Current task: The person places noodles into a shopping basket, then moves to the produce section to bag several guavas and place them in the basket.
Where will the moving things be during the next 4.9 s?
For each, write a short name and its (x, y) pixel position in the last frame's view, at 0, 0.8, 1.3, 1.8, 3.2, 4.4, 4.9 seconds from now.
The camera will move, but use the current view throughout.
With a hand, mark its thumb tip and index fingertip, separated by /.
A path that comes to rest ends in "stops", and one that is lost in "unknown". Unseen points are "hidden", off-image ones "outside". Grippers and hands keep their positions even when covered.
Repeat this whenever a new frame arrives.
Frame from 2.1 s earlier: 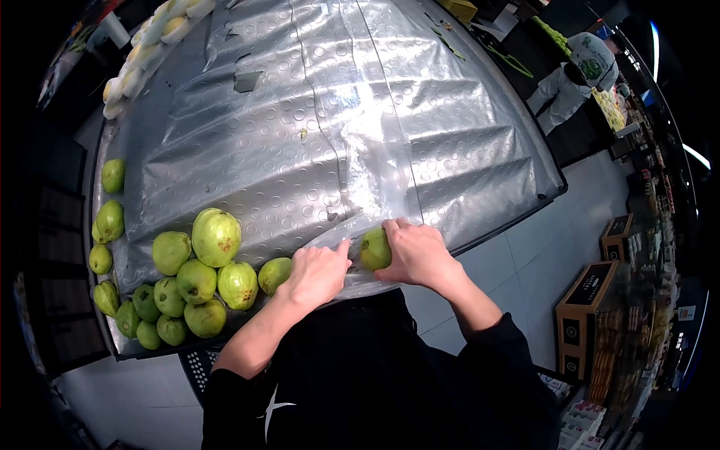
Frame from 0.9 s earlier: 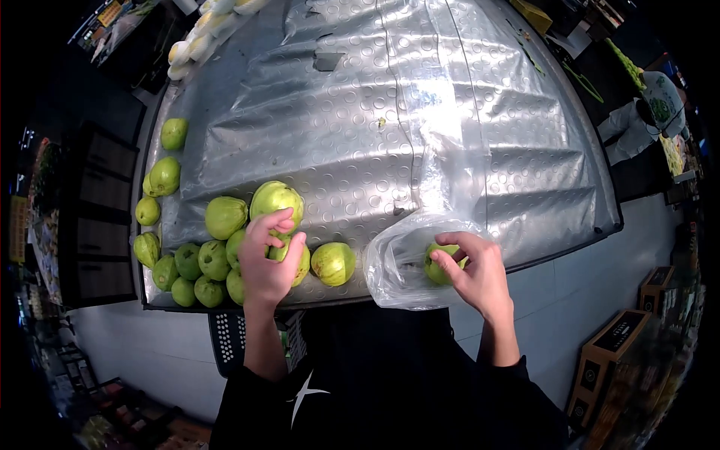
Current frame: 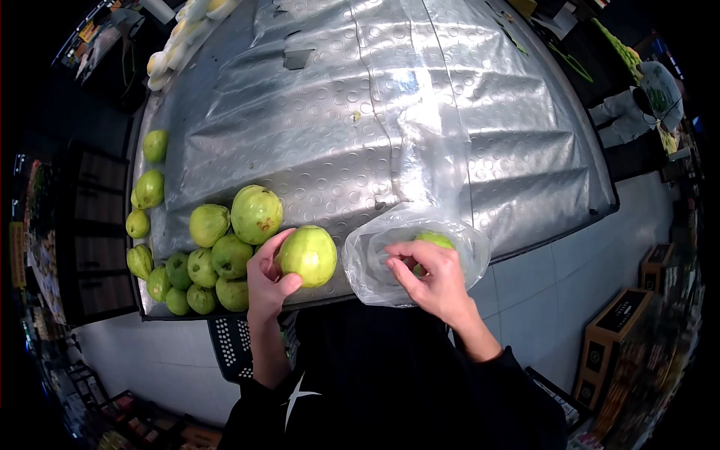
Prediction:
yellow-green guava: (307, 256) (363, 277) (390, 259) (389, 267) (386, 254) stops
large blemished guava: (257, 214) (257, 214) (257, 214) (257, 214) (248, 207) (443, 255) (408, 244)
clear plastic produce bag: (414, 254) (414, 254) (417, 263) (418, 267) (387, 272) (387, 272) (406, 263)
left hand: (300, 272)/(293, 228) (304, 262)/(344, 269) (356, 272)/(348, 232) (344, 286)/(365, 282) (268, 226)/(224, 186) (371, 305)/(364, 236) (353, 249)/(384, 199)
right hand: (393, 260)/(392, 248) (377, 305)/(375, 248) (393, 282)/(410, 241) (394, 285)/(404, 255) (406, 255)/(404, 241) (460, 309)/(441, 216) (415, 281)/(425, 214)

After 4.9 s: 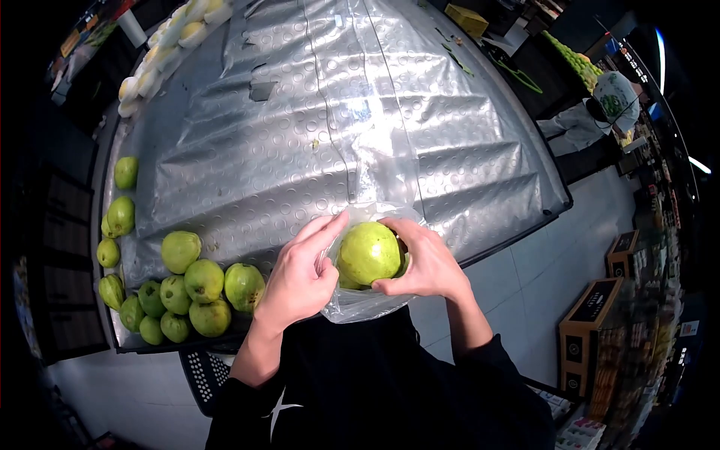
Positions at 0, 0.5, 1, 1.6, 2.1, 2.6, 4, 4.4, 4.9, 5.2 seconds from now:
large blemished guava: (369, 253) (365, 237) (365, 228) stops
smooth green guava: (204, 280) (204, 280) (204, 280) (204, 280) (204, 280) (204, 279) (300, 261) (410, 222) (360, 265) (359, 278)
clear plastic produce bag: (369, 268) (378, 262) (366, 251) (369, 241) (369, 241) (369, 241) (369, 241) (369, 241) (362, 248) (359, 249)
left hand: (320, 261)/(344, 214) (326, 265)/(346, 211) (312, 264)/(330, 211) (286, 279)/(278, 249) (232, 296)/(216, 268) (217, 298)/(195, 261) (332, 295)/(246, 264) (319, 272)/(285, 249) (321, 281)/(314, 297) (318, 280)/(311, 297)
right hand: (379, 286)/(382, 226) (384, 262)/(387, 220) (390, 261)/(395, 206) (380, 250)/(378, 216) (369, 252)/(366, 232) (368, 255)/(364, 237) (340, 314)/(337, 212) (432, 245)/(421, 192) (361, 285)/(375, 238) (360, 295)/(378, 260)

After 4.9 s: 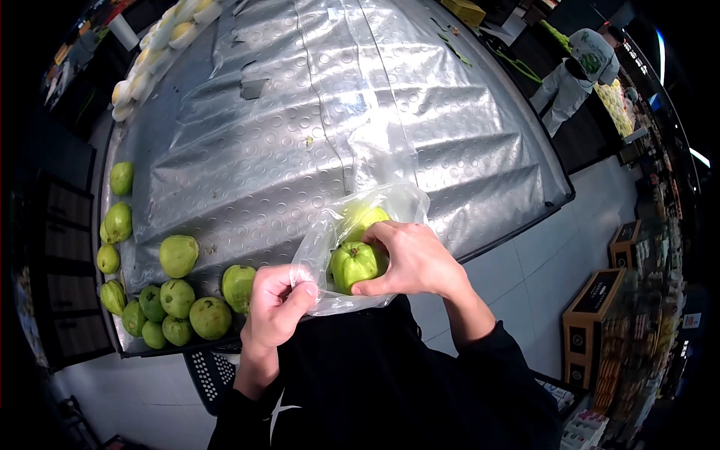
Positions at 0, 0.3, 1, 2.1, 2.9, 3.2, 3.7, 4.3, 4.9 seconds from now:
smooth green guava: (357, 267) (356, 278) (366, 293) (366, 293) (366, 293) (366, 293) (366, 293) hidden hidden
ridged spotted guava: (240, 288) (240, 288) (240, 288) (236, 289) (332, 263) (428, 230) (368, 265) (344, 266) (327, 272)
left hand: (316, 286)/(310, 302) (312, 286)/(307, 302) (280, 293)/(270, 277) (205, 306)/(236, 245) (345, 319)/(272, 214) (353, 290)/(308, 259) (316, 249)/(308, 276) (301, 251)/(296, 285) (293, 258)/(285, 286)
right hand: (358, 287)/(371, 238) (358, 296)/(376, 260) (371, 291)/(377, 248) (358, 273)/(356, 247) (352, 328)/(355, 209) (468, 263)/(423, 194) (382, 281)/(370, 232) (359, 280)/(370, 249) (333, 299)/(327, 242)

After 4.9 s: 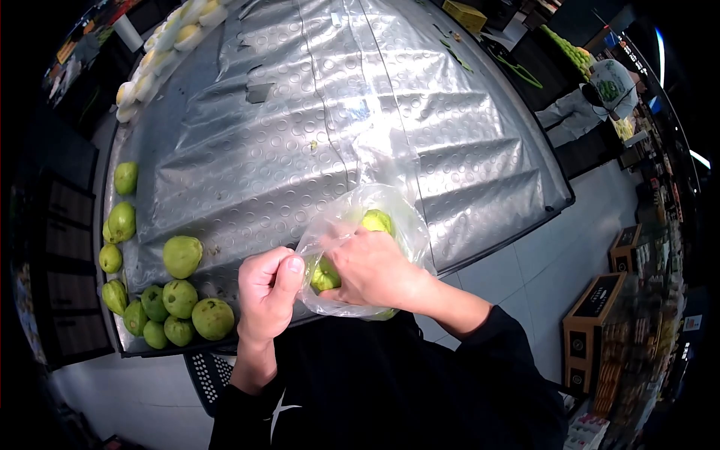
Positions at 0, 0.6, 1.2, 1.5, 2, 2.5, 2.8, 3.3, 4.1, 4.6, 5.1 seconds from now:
large blemished guava: (371, 226) (368, 235) (375, 230) (380, 231) (395, 218) (396, 221) (379, 234) hidden hidden hidden hidden
ridged spotted guava: (331, 273) (334, 278) (339, 274) (352, 267) (356, 260) (362, 266) (343, 284) hidden hidden hidden hidden
clear plastic produce bag: (362, 252) (366, 264) (383, 256) (385, 254) (399, 246) (397, 246) (374, 274) (356, 327) outside outside (203, 411)
black shopping basket with green handle: (210, 380) (210, 380) (210, 380) (210, 380) (210, 380) (210, 380) (210, 380) (210, 380) (210, 380) (223, 431) (219, 413)
left hand: (299, 257)/(290, 285) (293, 267)/(289, 283) (326, 261)/(319, 234) (334, 255)/(327, 228) (402, 272)/(422, 243) (420, 281)/(431, 253) (412, 338)/(409, 309) (293, 440)/(286, 434) outside/(218, 444) (254, 446)/(251, 439) (246, 440)/(247, 439)
right hand: (336, 300)/(331, 244) (413, 286)/(437, 254) (494, 265)/(506, 177) (392, 304)/(412, 192) (369, 284)/(355, 255) (368, 280)/(348, 245) (355, 284)/(340, 267) (392, 242)/(383, 257) outside outside (203, 398)/(205, 398)

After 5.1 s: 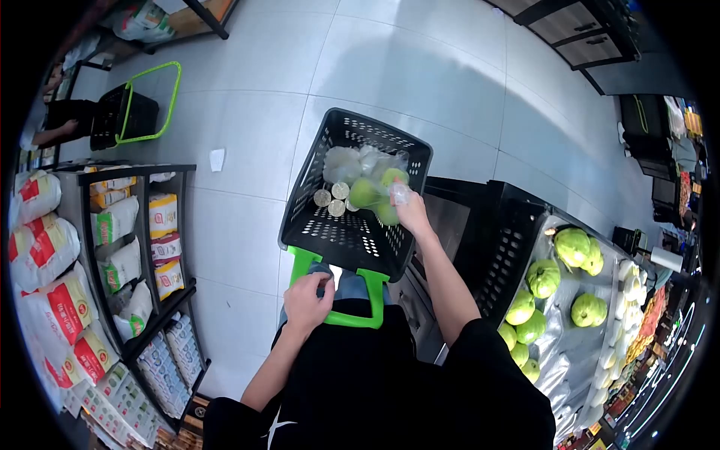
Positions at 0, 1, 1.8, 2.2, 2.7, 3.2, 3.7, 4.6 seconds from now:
clear plastic produce bag: (380, 195) (372, 198) stops
left hand: (329, 282)/(326, 278) (322, 279)/(319, 275) (321, 279)/(319, 273) (321, 280)/(320, 275) (323, 282)/(321, 278) (324, 282)/(322, 278) (337, 289)/(333, 283) (337, 308)/(334, 302)
right hand: (393, 199)/(388, 191) (380, 208)/(370, 200) (379, 216)/(369, 208) (373, 219)/(365, 218) (380, 212)/(378, 212) (377, 220)/(376, 219) (369, 258)/(369, 258) (363, 298)/(365, 303)

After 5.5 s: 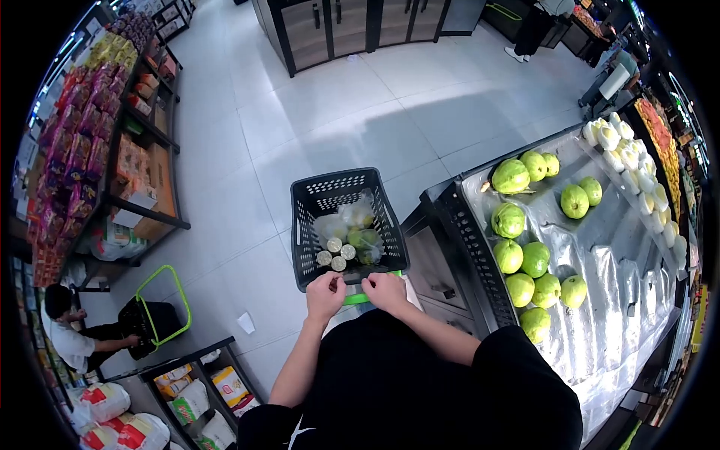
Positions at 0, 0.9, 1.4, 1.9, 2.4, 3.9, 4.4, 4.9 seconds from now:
clear plastic produce bag: (364, 243) (367, 205) (378, 186) (391, 171) (405, 160) (446, 131) (459, 131) (467, 132)
black shopping basket with green handle: (347, 227) (360, 144) (360, 106) (380, 86) (413, 74) (465, 48) (487, 57) (504, 69)
left hand: (341, 278)/(341, 278) (324, 173)/(324, 174) (337, 122)/(337, 123) (361, 94)/(360, 95) (383, 79)/(383, 80) (450, 48)/(450, 47) (462, 51)/(456, 54) (477, 55)/(476, 55)
right hand: (364, 280)/(370, 286) (343, 188)/(347, 201) (350, 142)/(352, 152) (371, 114)/(373, 124) (392, 93)/(393, 102) (456, 62)/(455, 66) (473, 59)/(469, 62) (486, 100)/(484, 104)

